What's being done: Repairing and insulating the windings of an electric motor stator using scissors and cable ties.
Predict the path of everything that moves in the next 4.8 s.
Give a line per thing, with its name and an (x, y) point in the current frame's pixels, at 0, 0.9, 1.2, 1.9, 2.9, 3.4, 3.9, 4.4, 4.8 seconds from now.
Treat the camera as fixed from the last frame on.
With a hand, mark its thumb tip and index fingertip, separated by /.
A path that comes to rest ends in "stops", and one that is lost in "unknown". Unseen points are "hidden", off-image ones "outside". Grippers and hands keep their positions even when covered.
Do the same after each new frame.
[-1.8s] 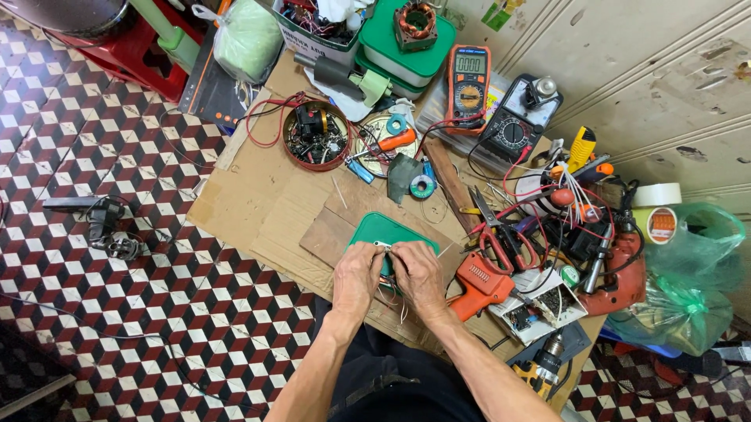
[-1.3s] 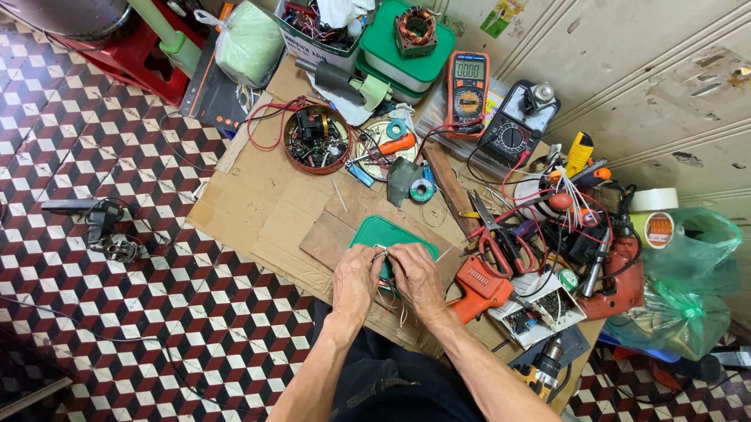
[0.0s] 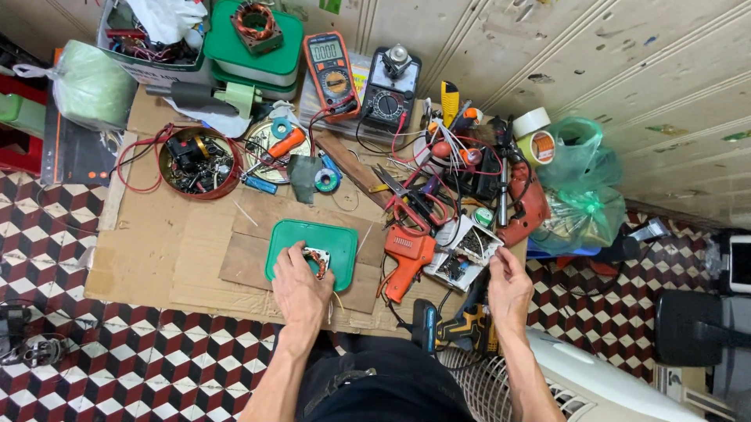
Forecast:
small motor stator with copper windings and loose leads: (313, 264) (305, 267) (299, 266) (296, 264) (287, 272) (293, 276) (296, 266) stops
red and black needle-nose pliers: hidden hidden hidden hidden (390, 314) (393, 261) (348, 265) (333, 264) (333, 265)
left hand: (330, 273)/(299, 243) (317, 276)/(289, 244) (315, 274)/(286, 244) (317, 283)/(282, 234) (404, 344)/(397, 339) (316, 294)/(291, 279) (299, 262)/(281, 244) stops
right hand: (495, 259)/(500, 249) (410, 280)/(406, 284) (405, 265)/(397, 271) (412, 267)/(401, 274) (400, 312)/(397, 310) (380, 265)/(379, 277) (348, 286)/(354, 297) (365, 283)/(345, 251) (367, 282)/(341, 251)

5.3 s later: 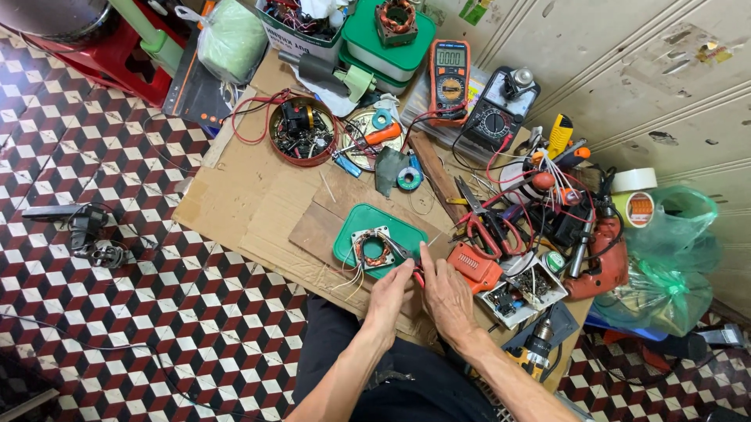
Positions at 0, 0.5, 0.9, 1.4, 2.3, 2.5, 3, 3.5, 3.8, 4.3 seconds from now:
red and black needle-nose pliers: (410, 264) (417, 279) (415, 275) (415, 266) (402, 271) (399, 273) (395, 276) (396, 270) (399, 268) (448, 265)
left hand: (406, 263)/(415, 264) (409, 258)/(420, 262) (407, 254)/(422, 257) (397, 268)/(383, 225) (378, 241)/(383, 231) (377, 242)/(381, 233) (377, 244)/(381, 234) (380, 246)/(382, 236) (380, 248)/(384, 237) (348, 234)/(354, 215)
right hand: (430, 284)/(426, 244) (425, 266)/(425, 268) (420, 270)/(411, 283) (418, 268)/(415, 284) (413, 265)/(401, 290) (410, 267)/(396, 293) (402, 271)/(393, 296) (401, 275)/(393, 299) (403, 277)/(400, 299) (447, 273)/(440, 286)

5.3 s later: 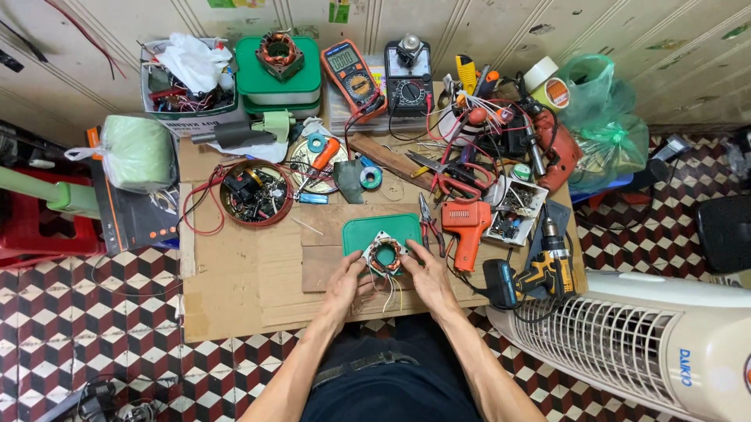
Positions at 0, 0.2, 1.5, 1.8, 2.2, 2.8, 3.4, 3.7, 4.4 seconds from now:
small motor stator with copper windings and loose leads: (385, 254) (383, 252) (373, 254) (375, 253) (377, 255) (376, 255) (376, 256) (377, 257) (372, 262)
left hand: (361, 261)/(360, 253) (364, 255)/(359, 244) (356, 249)/(360, 246) (358, 249)/(361, 245) (354, 246)/(358, 250) (351, 244)/(357, 242) (350, 249)/(357, 238) (356, 252)/(356, 246) (363, 256)/(355, 251)
right hand: (404, 257)/(409, 240) (398, 259)/(404, 246) (368, 253)/(393, 251) (371, 255)/(394, 250) (382, 255)/(394, 250) (383, 261)/(394, 246) (383, 263)/(395, 247) (383, 266)/(398, 251) (378, 266)/(382, 256)

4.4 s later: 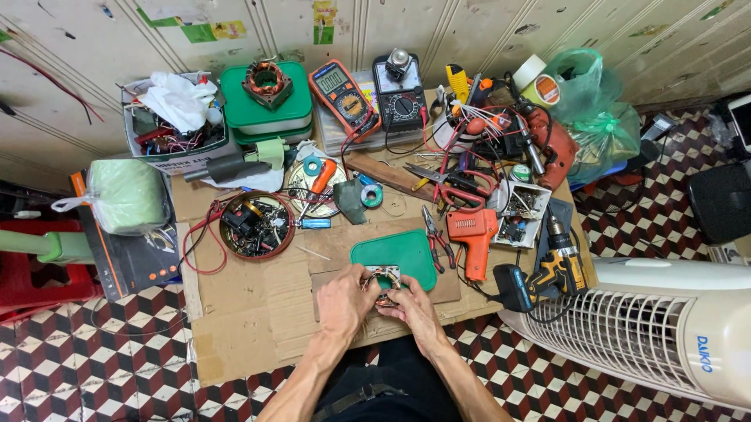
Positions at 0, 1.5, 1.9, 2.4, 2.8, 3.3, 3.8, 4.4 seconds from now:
small motor stator with copper windings and loose leads: (384, 287) (394, 259) stops
bunch of white cable ties: (479, 117) (479, 117) (467, 107) (443, 137) (416, 193) (438, 194) (454, 161) (460, 149)
single white cable tie: hidden hidden hidden hidden hidden hidden (571, 105) (479, 191)
left hand: (375, 283)/(366, 279) (274, 246)/(285, 251) (377, 180)/(389, 184) (435, 143)/(443, 139) (409, 193)/(420, 192) (439, 191)/(447, 191) (459, 156)/(458, 159) (469, 161)/(466, 149)
right hand: (391, 291)/(392, 278) (509, 135)/(504, 136) (474, 109)/(478, 110) (467, 162)/(466, 158) (448, 185)/(445, 177) (458, 182)/(454, 176) (578, 85)/(580, 77) (477, 155)/(477, 153)

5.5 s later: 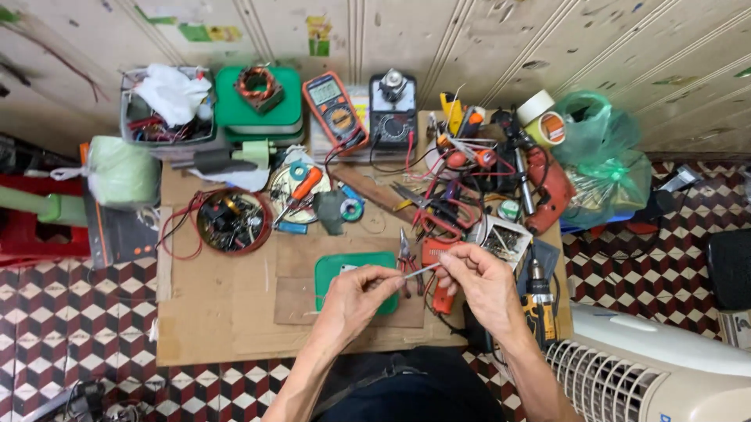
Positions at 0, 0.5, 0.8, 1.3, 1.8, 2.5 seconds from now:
small motor stator with copper windings and loose leads: (349, 272) (349, 272) (357, 297) (363, 289) (361, 274) (367, 277)
single white cable tie: (420, 271) (370, 366) (405, 322) (388, 315) (401, 297) (406, 296)
left hand: (397, 282)/(398, 278) (338, 360)/(340, 354) (349, 294)/(337, 272) (356, 284)/(346, 275) (344, 272)/(339, 268) (349, 275)/(347, 271)
right hand: (448, 260)/(440, 259) (394, 377)/(393, 384) (422, 360)/(418, 361) (406, 349)/(403, 354) (418, 339)/(413, 341) (422, 337)/(416, 341)

